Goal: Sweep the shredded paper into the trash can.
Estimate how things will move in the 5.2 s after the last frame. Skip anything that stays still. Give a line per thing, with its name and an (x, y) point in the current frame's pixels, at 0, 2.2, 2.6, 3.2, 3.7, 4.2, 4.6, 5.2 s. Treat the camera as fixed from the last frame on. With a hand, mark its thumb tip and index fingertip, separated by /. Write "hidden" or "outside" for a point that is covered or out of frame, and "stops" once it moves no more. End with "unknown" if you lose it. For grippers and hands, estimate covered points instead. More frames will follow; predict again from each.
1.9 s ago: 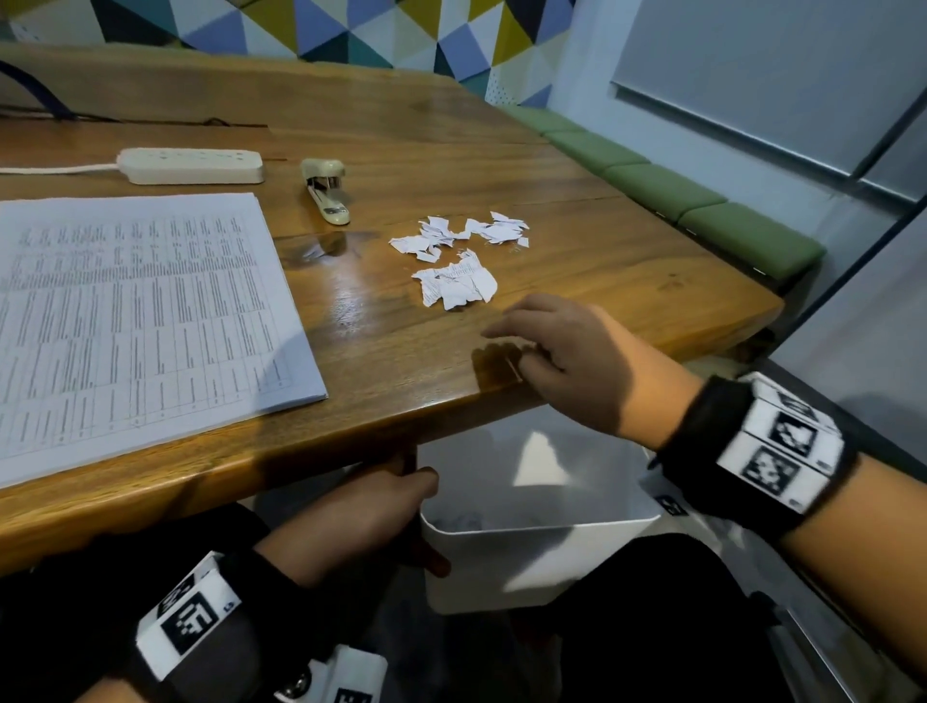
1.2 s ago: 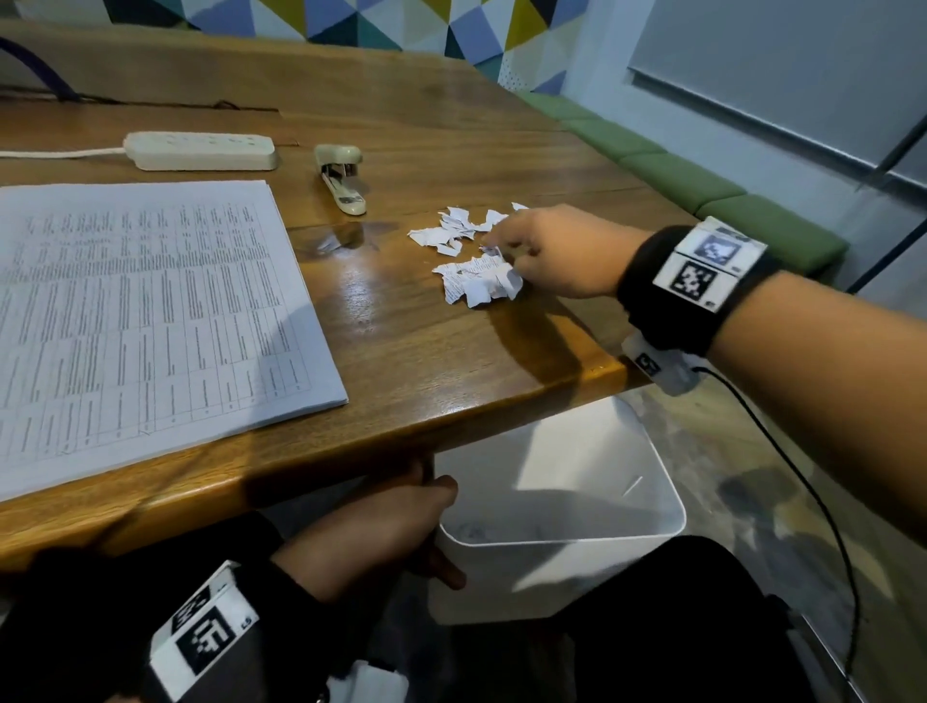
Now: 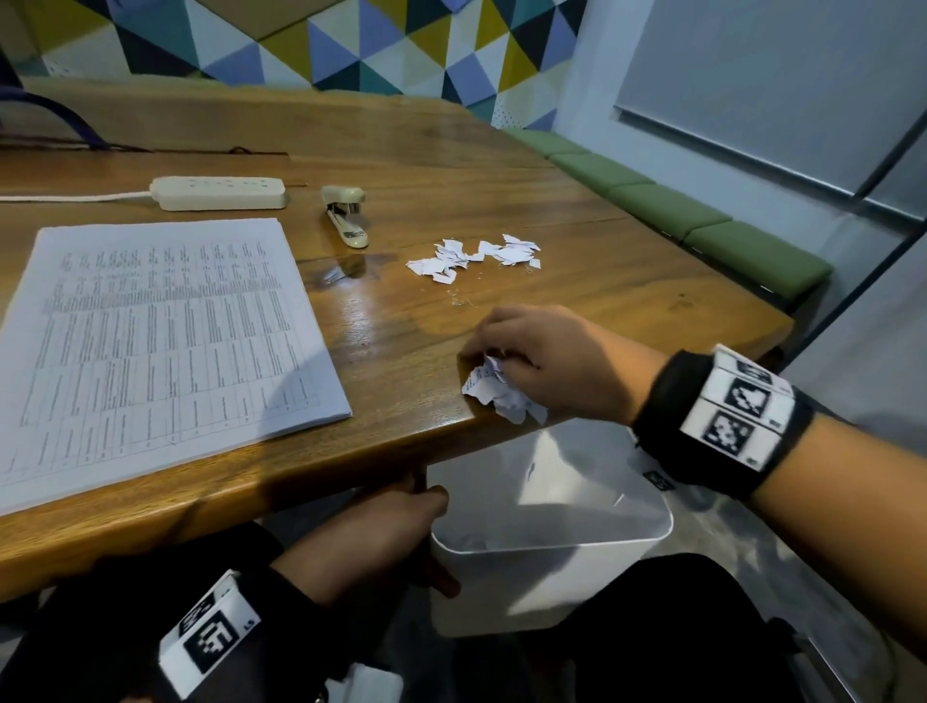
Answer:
white plastic trash can: (545, 525) (536, 501) (547, 508) (539, 512) stops
pile of white paper scraps: (511, 252) (504, 253) (516, 296) (525, 339) (528, 363) (525, 392) (500, 345) hidden
left hand: (443, 481)/(437, 470) (440, 474)/(455, 514) (451, 486)/(450, 488) (444, 480)/(437, 465) (436, 471)/(428, 458) (437, 471)/(427, 458) (438, 473)/(431, 461) (444, 494)/(443, 478)
right hand: (504, 351)/(463, 355) (518, 244)/(509, 243) (545, 285)/(520, 295) (555, 312)/(512, 318) (586, 358)/(539, 362) (568, 384)/(525, 378) (526, 325)/(489, 325) (573, 309)/(543, 298)

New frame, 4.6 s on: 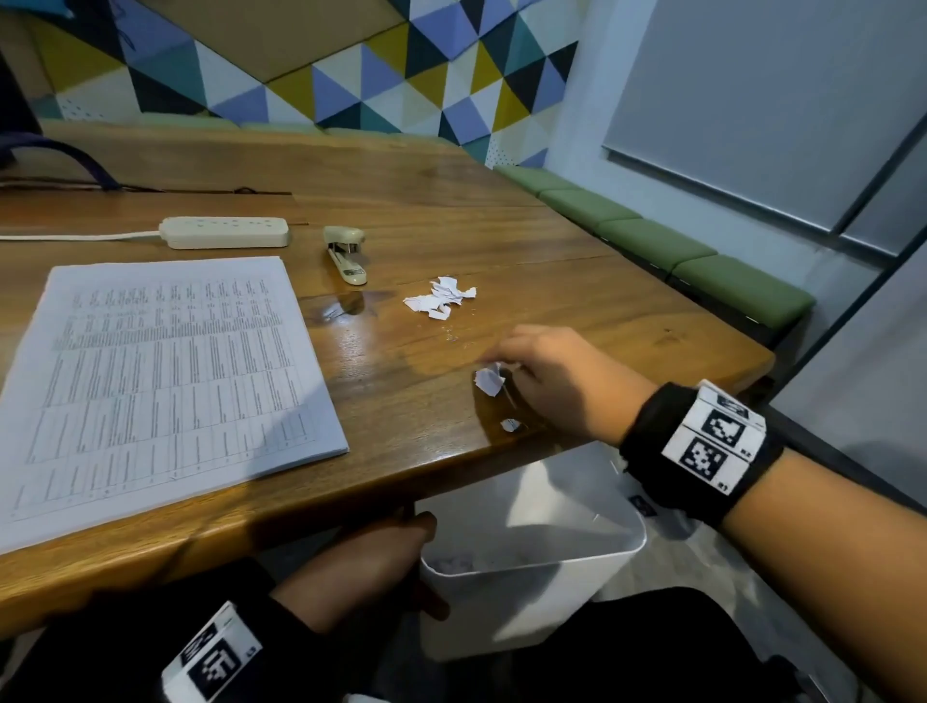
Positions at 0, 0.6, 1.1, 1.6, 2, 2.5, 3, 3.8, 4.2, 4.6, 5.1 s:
pile of white paper scraps: (440, 297) (440, 297) (440, 297) (440, 297) (433, 305) (476, 344) (517, 430) (431, 328) (431, 328) (432, 327) (466, 413)
left hand: (431, 508)/(424, 495) (437, 528)/(436, 512) (430, 533)/(427, 522) (417, 524)/(414, 510) (424, 528)/(426, 526) (431, 528)/(427, 517) (420, 520)/(415, 510) (424, 526)/(414, 514) (421, 526)/(425, 526) (424, 523)/(419, 510) (424, 525)/(415, 515)
right hand: (517, 362)/(482, 362) (561, 345)/(533, 334) (564, 425)/(514, 411) (532, 347)/(495, 348) (454, 290)/(435, 295) (510, 325)/(476, 326) (527, 389)/(486, 384) (507, 406)/(462, 390) (524, 397)/(480, 399) (438, 291)/(410, 297) (488, 388)/(453, 394)

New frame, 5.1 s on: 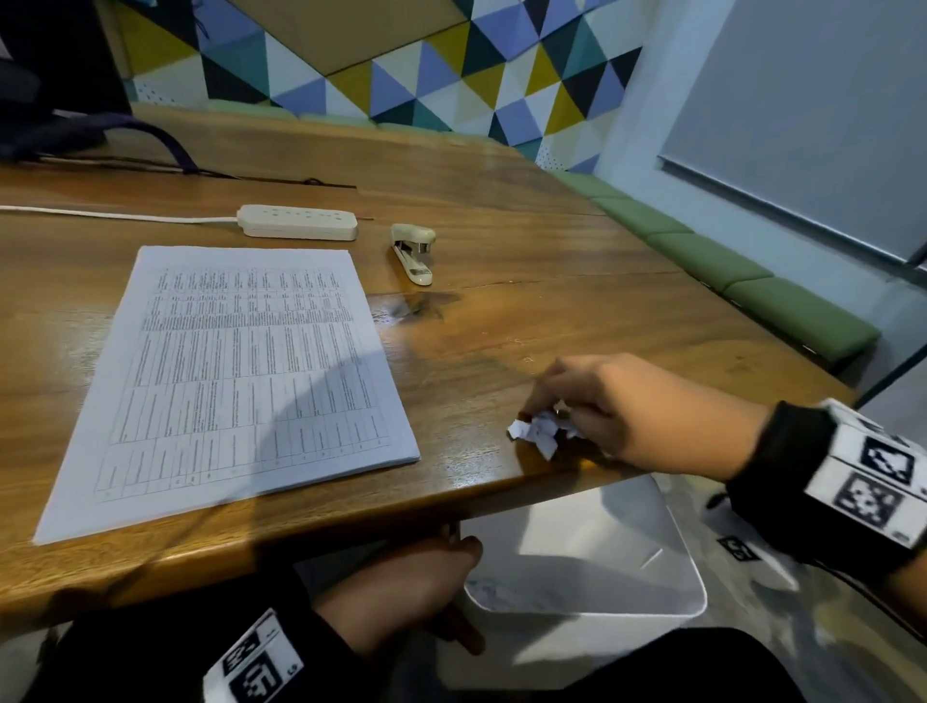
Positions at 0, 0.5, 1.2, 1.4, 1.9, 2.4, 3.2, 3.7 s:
white plastic trash can: (577, 583) (569, 593) (563, 592) (570, 588) (565, 589) (579, 599) (576, 600) (670, 583)
pile of white paper scraps: (540, 431) (547, 456) (557, 500) hidden hidden hidden hidden hidden
left hand: (480, 539)/(467, 526) (477, 546)/(457, 521) (468, 541)/(452, 534) (473, 544)/(454, 533) (469, 547)/(452, 529) (479, 544)/(463, 513) (475, 546)/(475, 540) (631, 562)/(615, 542)
right hand: (563, 406)/(524, 408) (587, 447)/(536, 445) (582, 478)/(539, 491) (560, 357)/(522, 349) (587, 410)/(542, 400) (597, 444)/(542, 431) (668, 538)/(643, 529) (758, 565)/(757, 600)

